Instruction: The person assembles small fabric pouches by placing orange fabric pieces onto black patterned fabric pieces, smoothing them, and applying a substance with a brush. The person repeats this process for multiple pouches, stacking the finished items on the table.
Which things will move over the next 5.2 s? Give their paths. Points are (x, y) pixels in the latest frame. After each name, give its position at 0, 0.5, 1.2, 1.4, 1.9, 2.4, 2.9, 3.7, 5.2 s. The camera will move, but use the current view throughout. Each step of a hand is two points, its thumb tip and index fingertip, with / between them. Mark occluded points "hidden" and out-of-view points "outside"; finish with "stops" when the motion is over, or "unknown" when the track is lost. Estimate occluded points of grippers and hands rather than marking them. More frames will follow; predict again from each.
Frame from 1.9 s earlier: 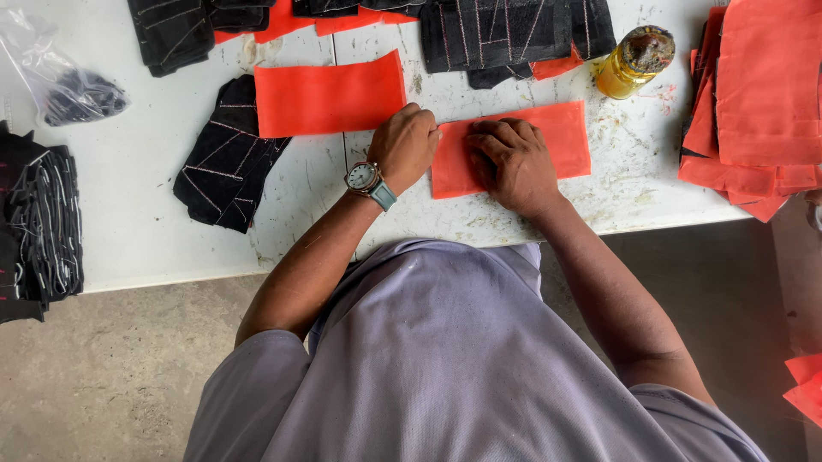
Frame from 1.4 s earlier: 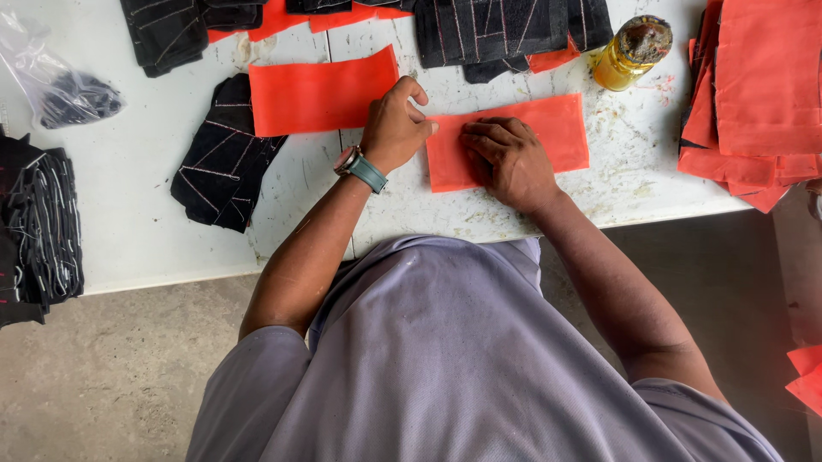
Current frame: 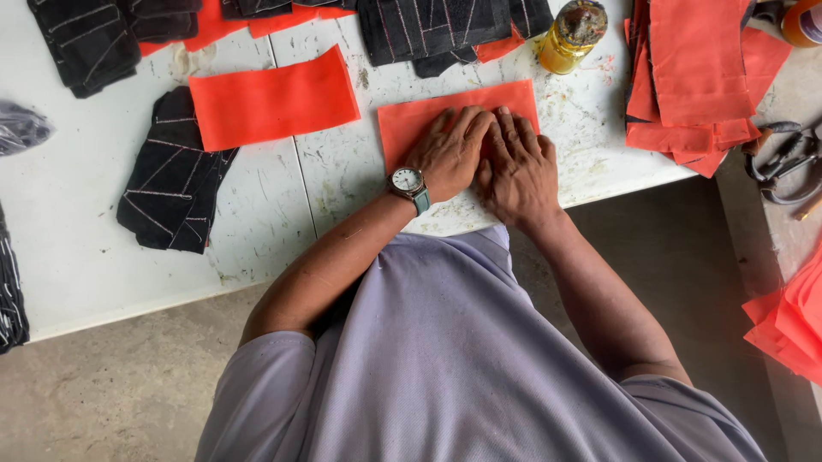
orange fabric panel with black backing: (459, 130) (449, 123) (448, 120) (453, 119) (452, 123) (454, 135) (458, 134) (483, 113) (489, 120)
yellow glue jar: (572, 37) (572, 37) (572, 37) (572, 37) (566, 25) (494, 78) (527, 103) (577, 56) (536, 118)
left hand: (475, 146)/(487, 115) (468, 138)/(477, 103) (433, 125)/(427, 77) (436, 126)/(420, 76) (436, 157)/(435, 124) (453, 162)/(463, 122) (450, 164)/(475, 133) (450, 150)/(468, 114) (443, 162)/(462, 119)
right hand: (484, 163)/(494, 118) (484, 129)/(494, 88) (446, 126)/(458, 80) (492, 128)/(520, 82) (543, 52)/outside (503, 87)/(515, 25) (522, 113)/(536, 54) (551, 92)/(609, 20) (526, 140)/(533, 90)

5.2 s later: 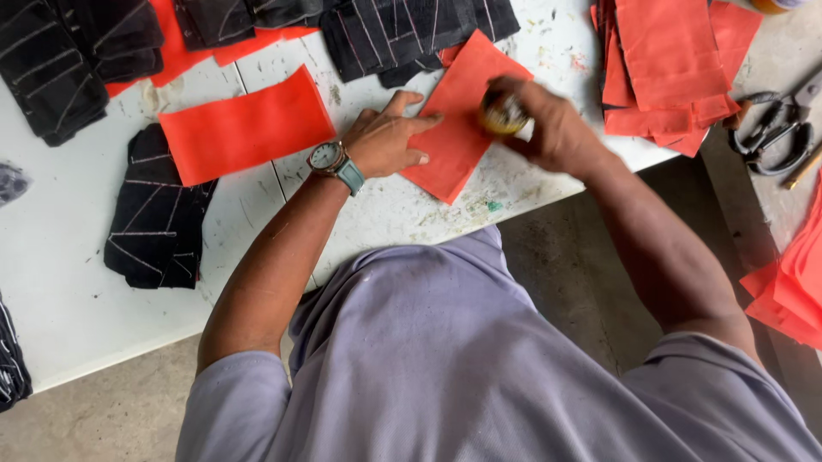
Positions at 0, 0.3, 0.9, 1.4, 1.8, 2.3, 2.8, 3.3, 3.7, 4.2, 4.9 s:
orange fabric panel with black backing: (462, 115) (462, 113) (464, 111) (457, 108) (469, 99) (473, 101) (471, 101) (472, 102) (463, 150) (476, 136) (474, 131)
yellow glue jar: (505, 110) (476, 128) (455, 187) (557, 35) (539, 136) (559, 108) (568, 103) (535, 149) (610, 90) (533, 53) (538, 86)
left hand: (421, 163)/(436, 118) (422, 162)/(437, 118) (421, 165)/(437, 117) (487, 154)/(467, 137) (479, 149)/(490, 119) (476, 147)/(492, 113) (476, 148)/(492, 113) (478, 148)/(492, 112) (467, 152)/(475, 133) (453, 167)/(464, 115) (454, 182)/(468, 110)
right hand: (500, 133)/(499, 82) (470, 157)/(456, 102) (467, 200)/(444, 159) (538, 66)/(574, 14) (534, 154)/(549, 93) (545, 133)/(560, 82) (550, 137)/(571, 81) (529, 165)/(530, 113) (579, 110)/(635, 48) (512, 98)/(519, 41) (524, 107)/(535, 56)

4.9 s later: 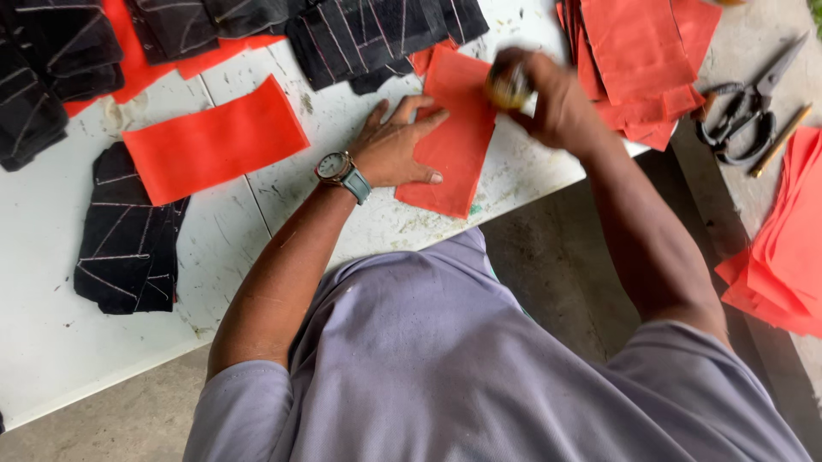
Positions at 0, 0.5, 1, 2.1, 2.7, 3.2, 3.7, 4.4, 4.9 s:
orange fabric panel with black backing: (452, 132) (454, 134) (453, 128) (456, 113) (438, 169) (404, 122) (384, 133) outside outside
yellow glue jar: (510, 83) (468, 135) (491, 152) (422, 189) (522, 103) (471, 77) (473, 75) (465, 94) (475, 74)
black patterned fabric piece: (367, 38) (367, 38) (367, 38) (367, 38) (367, 38) (367, 38) (367, 38) (367, 38) (380, 8)
left hand: (436, 185)/(444, 111) (436, 184)/(442, 112) (437, 175)/(441, 103) (446, 157)/(443, 107) (427, 249)/(434, 194) (340, 113)/(337, 89) (349, 124)/(348, 108) (348, 161)/(333, 136) (386, 57)/(368, 5)
right hand: (498, 105)/(505, 54) (475, 144)/(460, 92) (482, 161)/(476, 108) (434, 217)/(415, 161) (501, 132)/(571, 32) (453, 95)/(496, 21) (457, 112)/(524, 20) (712, 16)/outside (469, 102)/(513, 4)

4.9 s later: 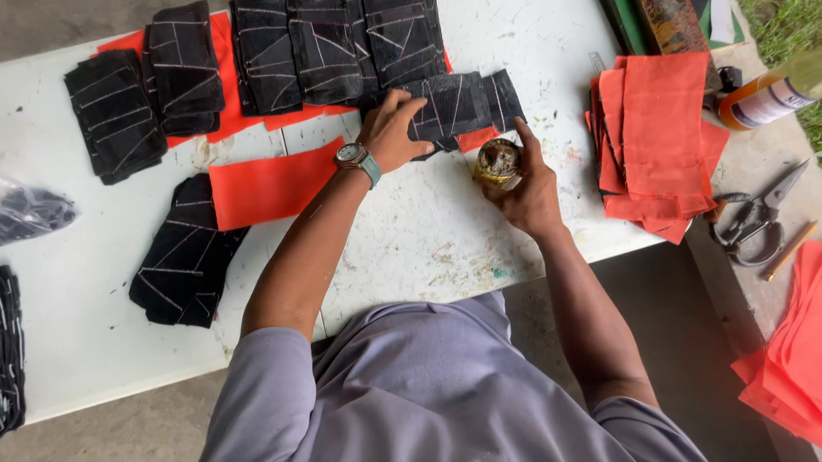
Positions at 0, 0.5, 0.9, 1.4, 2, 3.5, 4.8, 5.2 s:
yellow glue jar: (498, 166) (555, 119) stops
black patterned fabric piece: (430, 108) (429, 78) (427, 104) (421, 157) (403, 233) (393, 225) stops
orange fabric piece: (276, 187) (276, 187) (276, 187) (276, 187) (277, 182) (315, 160) (360, 164) (367, 168)
left hand: (427, 143)/(420, 104) (403, 98)/(405, 87) (367, 105)/(369, 87) (390, 186)/(397, 173) (334, 211)/(326, 191) (364, 175)/(358, 170) (340, 163)/(356, 155) (353, 175)/(361, 166)
right hand: (489, 187)/(533, 121) (519, 154)/(567, 106) (474, 157)/(487, 103) (477, 166)/(477, 131) (455, 224)/(453, 193) (377, 167)/(371, 140) (421, 201)/(421, 168) (403, 203)/(412, 169)

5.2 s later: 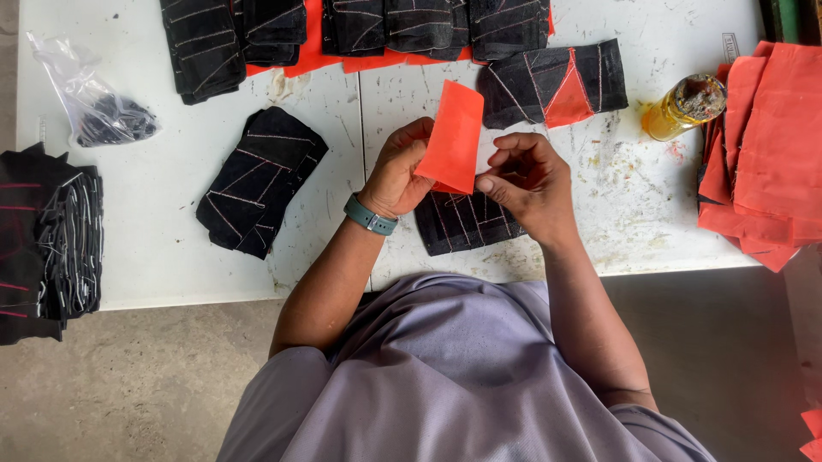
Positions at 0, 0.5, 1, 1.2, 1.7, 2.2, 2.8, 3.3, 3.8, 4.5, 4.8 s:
orange fabric piece: (452, 139) (489, 130) (526, 150) (546, 135) (512, 163) (501, 165) (488, 166) (500, 153) (491, 174) (488, 189) (481, 197)
left hand: (431, 142)/(441, 133) (457, 157)/(452, 124) (445, 176)/(441, 171) (462, 151)/(452, 101) (461, 181)/(460, 166) (447, 179)/(446, 158) (434, 185)/(431, 168) (483, 168)/(480, 134) (471, 161)/(481, 158) (466, 170)/(461, 173) (470, 175)/(472, 175)
right hand: (480, 181)/(497, 144) (538, 133)/(514, 119) (596, 128)/(571, 113) (588, 136)/(563, 119) (591, 129)/(570, 115) (552, 163)/(559, 121) (566, 157)/(564, 119) (529, 151)/(537, 121) (551, 139)/(562, 82) (526, 167)/(538, 111) (498, 160)/(501, 150)

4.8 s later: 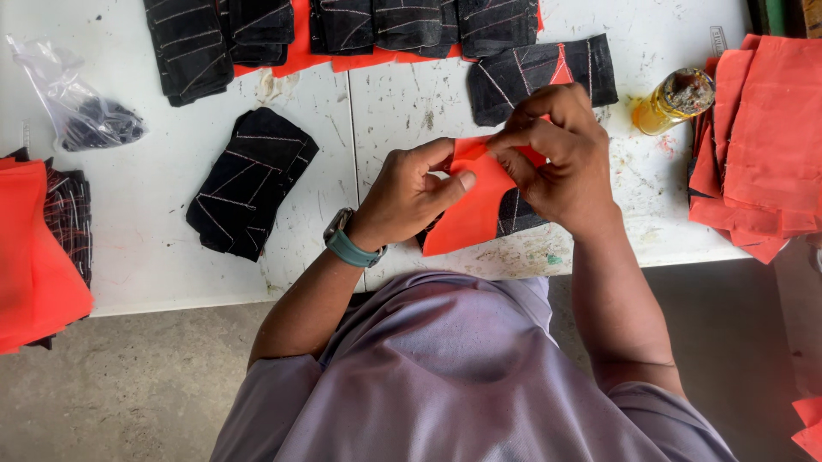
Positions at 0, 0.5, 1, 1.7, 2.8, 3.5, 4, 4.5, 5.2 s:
black patterned fabric piece: (507, 213) (507, 213) (507, 213) (507, 213) (507, 213) (507, 213) (496, 201) (519, 201) (519, 201)
orange fabric piece: (475, 190) (490, 138) (546, 164) (534, 157) (508, 166) (507, 174) (473, 151) (502, 156) (596, 94)
orange fabric piece: hidden (415, 114) (369, 155) (375, 136) stops
left hand: (464, 168)/(466, 168) (389, 94)/(396, 100) (313, 116)/(307, 110) (532, 135)/(506, 141) (493, 193)/(492, 193) (495, 197)/(493, 198) (478, 122)/(472, 125) (508, 132)/(507, 120) (538, 96)/(554, 88)
right hand: (491, 152)/(495, 142) (532, 154)/(547, 151) (618, 131)/(622, 108) (593, 170)/(573, 119) (574, 190)/(534, 141) (526, 189)/(539, 121) (507, 227)/(530, 172) (564, 168)/(563, 127) (548, 184)/(588, 97)

